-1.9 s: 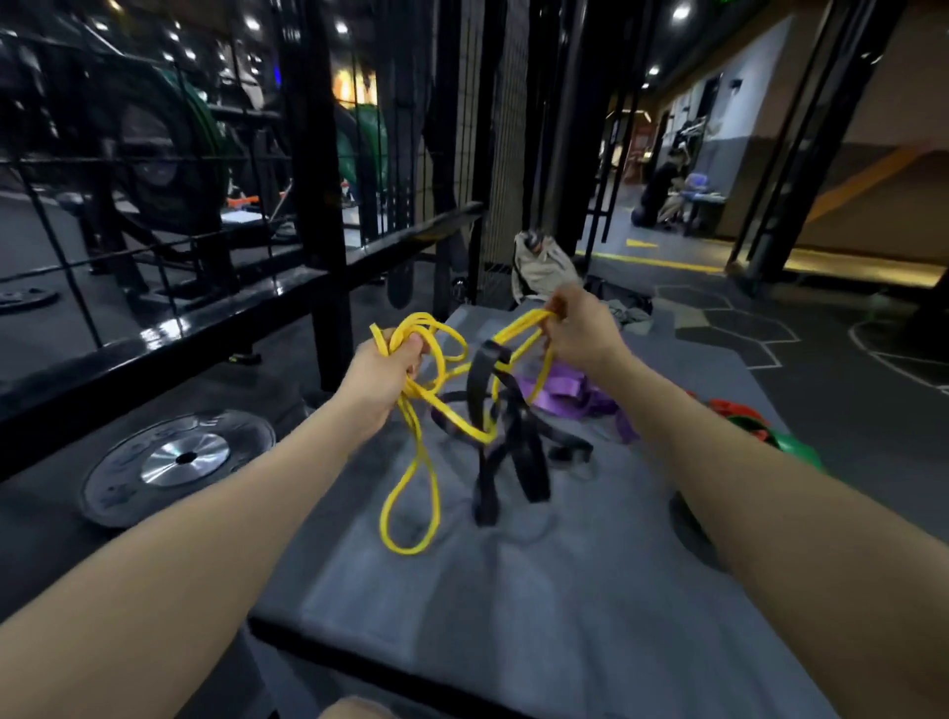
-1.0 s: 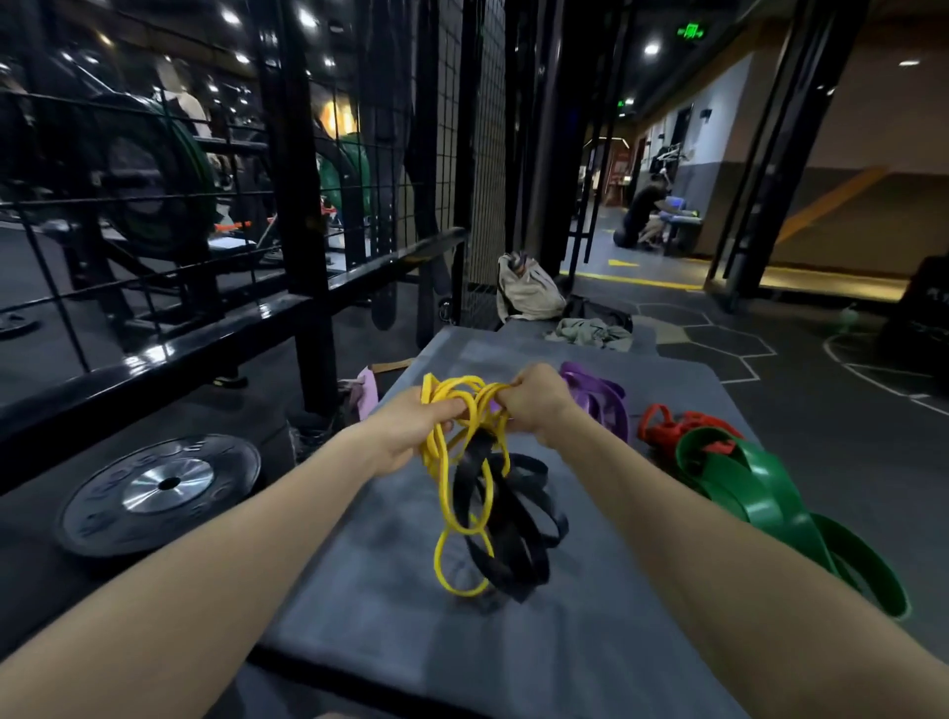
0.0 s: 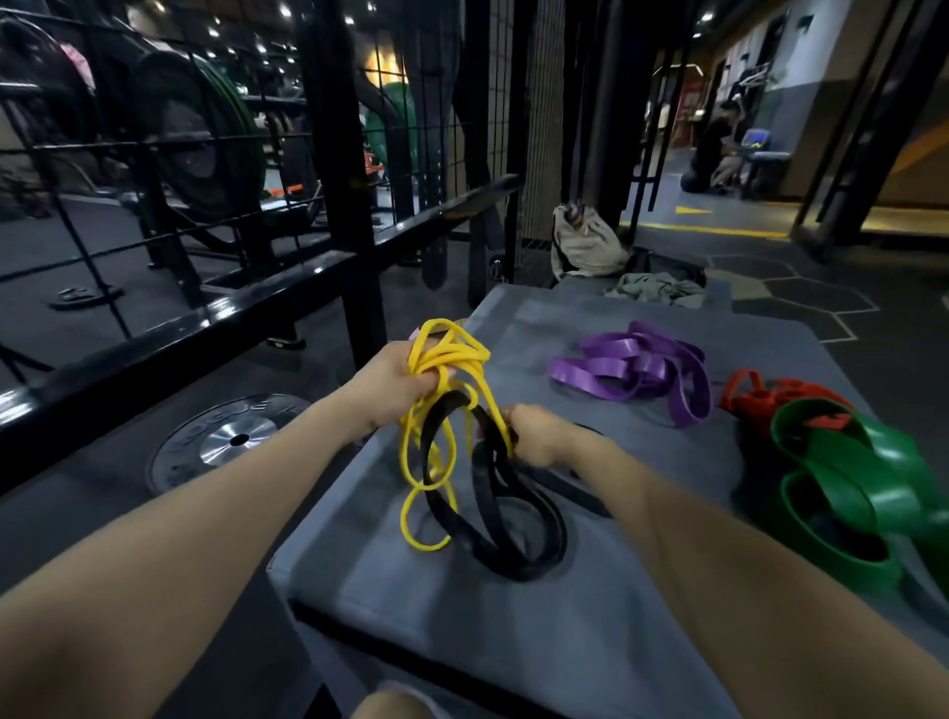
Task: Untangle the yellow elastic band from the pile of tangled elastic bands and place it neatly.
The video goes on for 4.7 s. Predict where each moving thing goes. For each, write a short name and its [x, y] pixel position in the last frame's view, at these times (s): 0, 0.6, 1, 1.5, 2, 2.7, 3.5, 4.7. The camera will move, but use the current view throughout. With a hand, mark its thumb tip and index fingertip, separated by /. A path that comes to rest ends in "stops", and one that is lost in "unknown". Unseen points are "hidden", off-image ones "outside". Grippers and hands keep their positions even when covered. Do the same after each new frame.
yellow elastic band: [442, 383] [458, 375] [471, 413] [478, 416] [465, 415] [435, 408] [432, 415] [433, 449]
black elastic band: [497, 489] [533, 434] [553, 487] [582, 521] [586, 493] [583, 520] [600, 525] [583, 562]
left hand: [449, 370]/[448, 385] [460, 362]/[468, 372] [482, 387]/[479, 401] [472, 394]/[473, 415] [458, 397]/[453, 416] [447, 384]/[457, 391] [432, 366]/[444, 370] [442, 344]/[456, 368]
right hand: [509, 450]/[485, 439] [574, 380]/[589, 370] [575, 488]/[571, 468] [575, 448]/[588, 483] [599, 379]/[592, 385] [633, 417]/[618, 387] [603, 376]/[592, 386] [571, 444]/[564, 417]

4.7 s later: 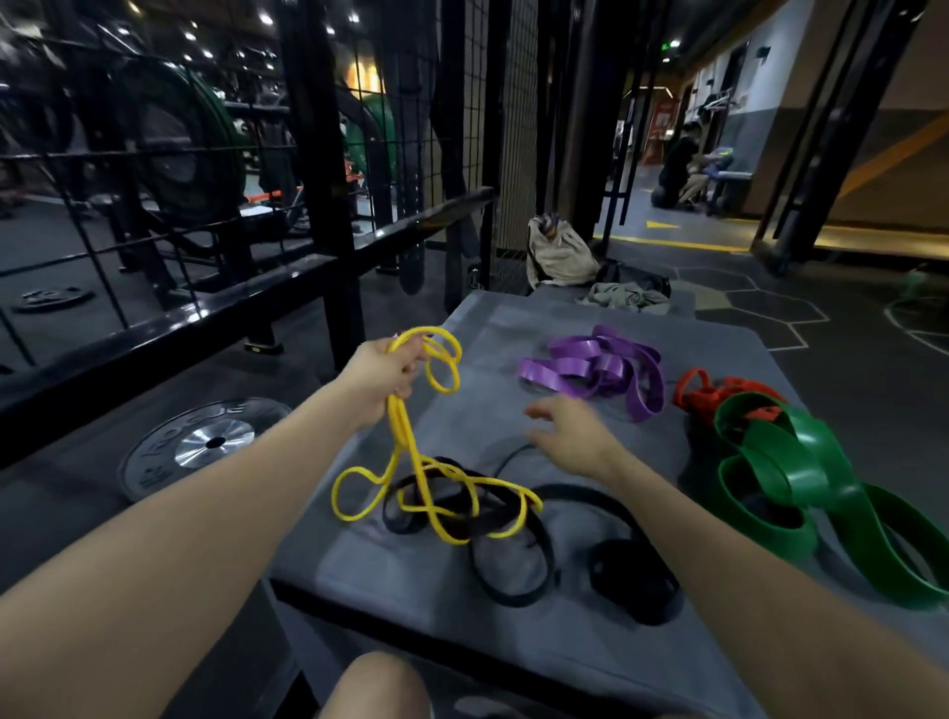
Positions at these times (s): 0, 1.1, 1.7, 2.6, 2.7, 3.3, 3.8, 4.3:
yellow elastic band: [406, 433] [540, 325] [477, 318] [407, 354] [409, 360] [427, 405] [447, 454] [423, 395]
black elastic band: [541, 534] [587, 526] [570, 531] [575, 491] [573, 497] [583, 514] [572, 548] [583, 494]
left hand: [415, 339]/[427, 359] [557, 318]/[565, 302] [484, 286]/[489, 292] [393, 338]/[398, 352] [401, 350]/[405, 361] [426, 375]/[426, 387] [439, 419]/[440, 438] [411, 370]/[413, 383]
right hand: [531, 429]/[526, 406] [538, 306]/[538, 316] [506, 381]/[505, 376] [593, 362]/[591, 360] [578, 371]/[581, 371] [608, 408]/[600, 419] [527, 524]/[509, 504] [574, 359]/[567, 362]

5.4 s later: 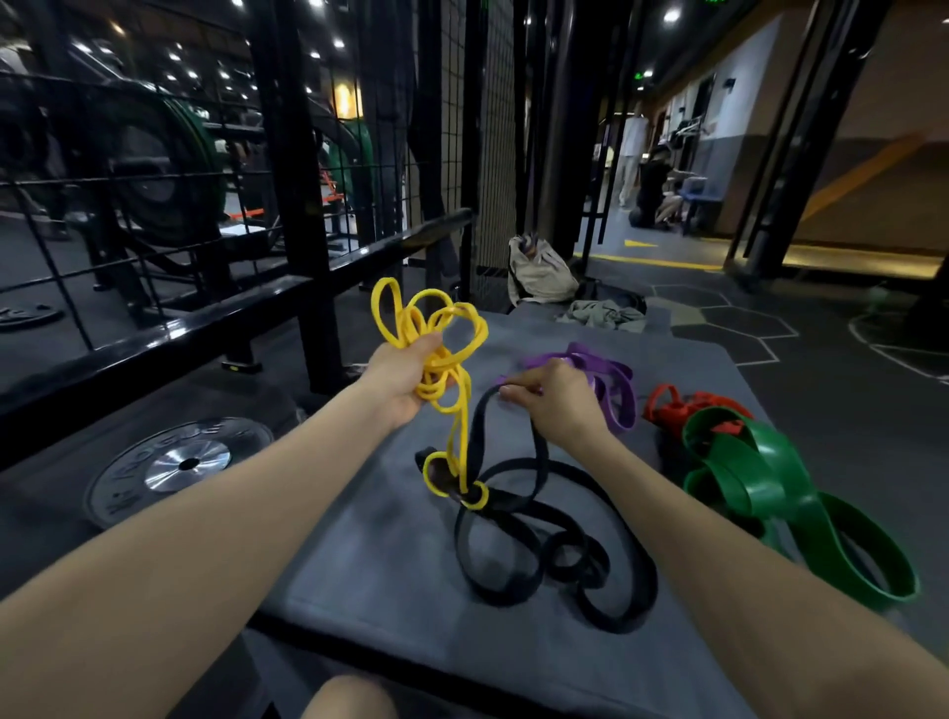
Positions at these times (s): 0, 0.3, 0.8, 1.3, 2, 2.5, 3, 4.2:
yellow elastic band: [440, 363] [455, 374] [508, 378] [587, 408] [589, 382] [610, 381] [592, 438] [583, 472]
black elastic band: [541, 519] [544, 523] [558, 534] [558, 534] [547, 510] [508, 502] [518, 540] [505, 556]
left hand: [439, 336]/[443, 346] [459, 347]/[466, 354] [529, 325]/[536, 348] [547, 448]/[533, 430] [485, 378]/[465, 371] [369, 269]/[377, 295] [431, 450]/[410, 462] [517, 479]/[502, 486]
right hand: [504, 384]/[507, 385] [505, 409]/[500, 399] [500, 353]/[488, 368] [577, 392]/[576, 401] [582, 375]/[583, 382] [606, 372]/[609, 376] [586, 424]/[590, 430] [591, 458]/[592, 463]

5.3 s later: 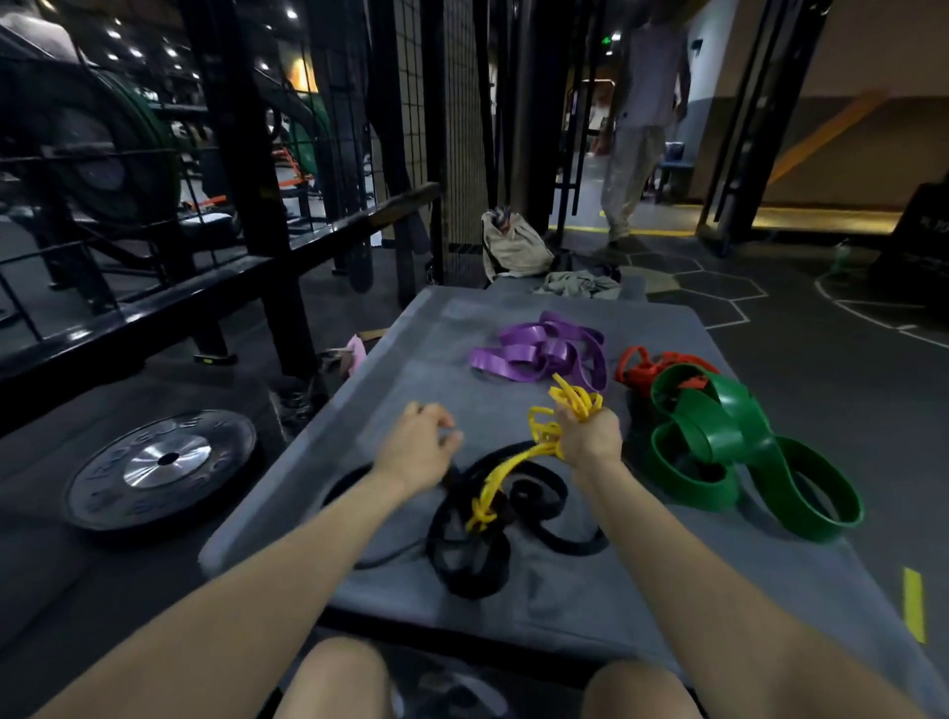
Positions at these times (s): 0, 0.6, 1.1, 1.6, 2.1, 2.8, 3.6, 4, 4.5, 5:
yellow elastic band: [552, 422] [561, 425] [507, 302] [500, 339] [502, 395] [414, 434] [427, 431] [429, 439] [426, 434] [404, 407]
black elastic band: [482, 519] [485, 519] [462, 463] [419, 496] [432, 520] [420, 518] [466, 514] [469, 523] [465, 517] [424, 498]
left hand: [454, 434]/[446, 427] [476, 442]/[445, 459] [375, 228]/[377, 257] [388, 345]/[383, 360] [396, 425]/[410, 431] [395, 395]/[380, 397] [451, 480]/[439, 463] [440, 472]/[440, 478] [406, 447]/[406, 450] [366, 369]/[374, 386]
right hand: [562, 406]/[565, 418] [566, 409]/[569, 417] [508, 288]/[511, 300] [500, 316]/[500, 322] [518, 378]/[511, 389] [447, 417]/[451, 420] [460, 411]/[447, 424] [480, 415]/[466, 429] [462, 419]/[456, 403] [443, 420]/[435, 415]

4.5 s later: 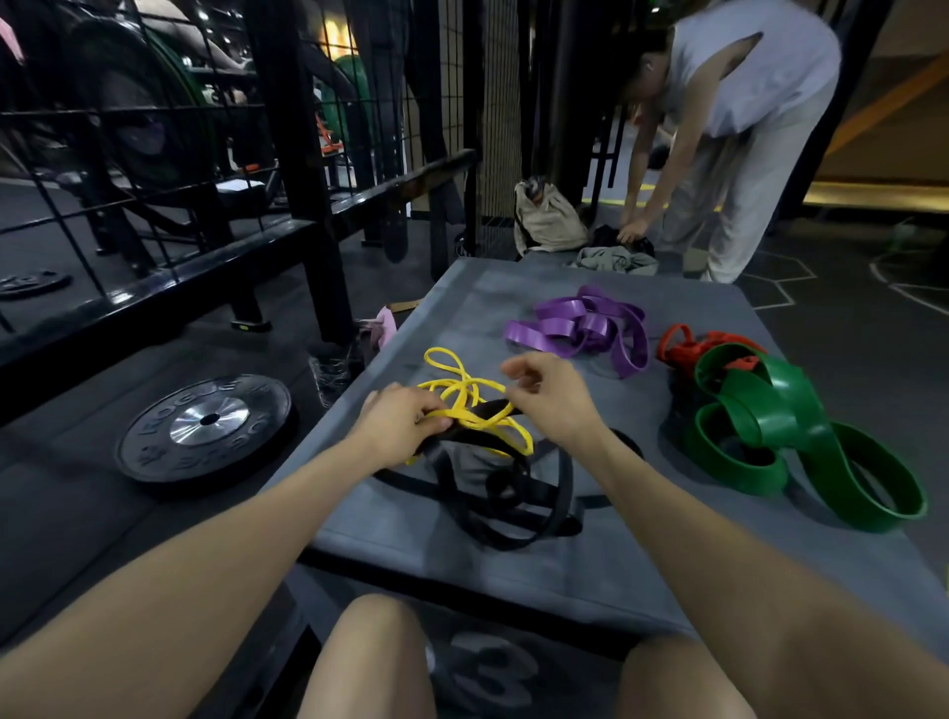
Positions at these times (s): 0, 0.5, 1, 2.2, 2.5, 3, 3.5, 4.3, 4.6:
yellow elastic band: [467, 403] [448, 375] [434, 350] [476, 420] [481, 425] [477, 411] [499, 408] [513, 389] [510, 426]
black elastic band: [504, 486] [468, 465] [484, 464] [484, 480] [488, 482] [481, 479] [508, 466] [487, 423] [480, 458]
left hand: [448, 415]/[447, 418] [412, 335]/[419, 353] [437, 320]/[421, 320] [462, 376]/[478, 376] [478, 368]/[494, 371] [384, 398]/[358, 400] [490, 462]/[477, 437] [399, 277]/[406, 265] [389, 447]/[371, 416]
right hand: [505, 390]/[499, 373] [486, 389]/[478, 385] [421, 405]/[442, 378] [469, 362]/[469, 384] [464, 365]/[466, 379] [570, 383]/[560, 387] [568, 383]/[555, 380] [633, 391]/[626, 396] [625, 389]/[620, 391]

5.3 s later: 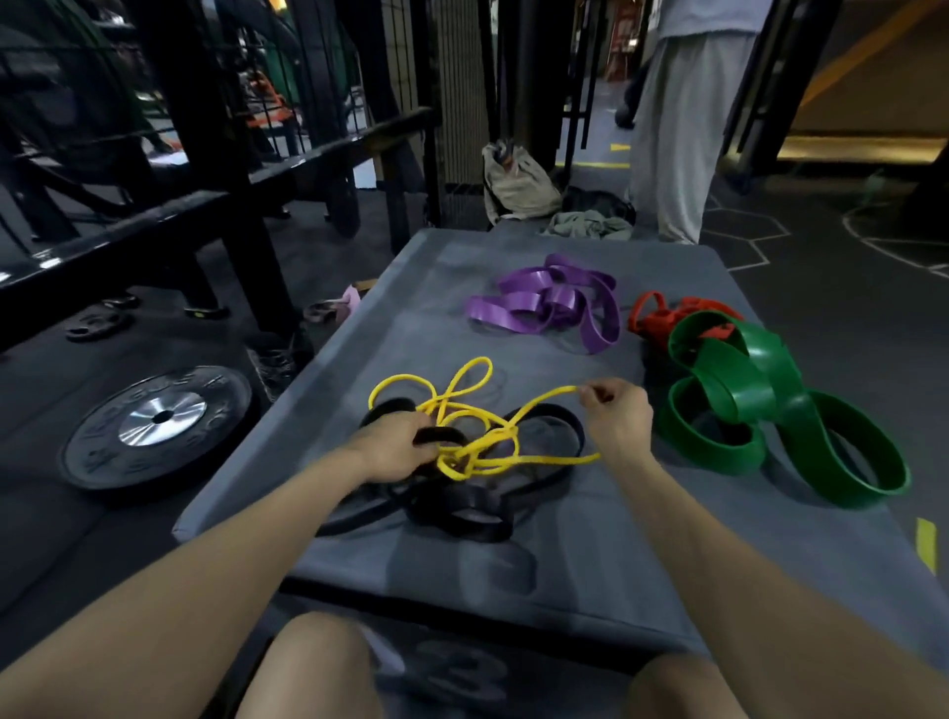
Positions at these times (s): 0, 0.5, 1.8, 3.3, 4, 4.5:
yellow elastic band: [474, 430] [485, 425] [427, 410] [455, 360] [514, 410] [527, 398]
black elastic band: [460, 482] [418, 482] [402, 499] [390, 477] [418, 488] [418, 488]
left hand: [436, 447]/[435, 447] [498, 440]/[495, 411] [389, 382]/[390, 391] [371, 295]/[348, 318] [435, 361]/[428, 368] [516, 407]/[512, 421]
right hand: [584, 386]/[583, 391] [561, 399]/[553, 401] [500, 399]/[496, 380] [507, 276]/[492, 292] [500, 305]/[485, 314] [544, 300]/[525, 310]

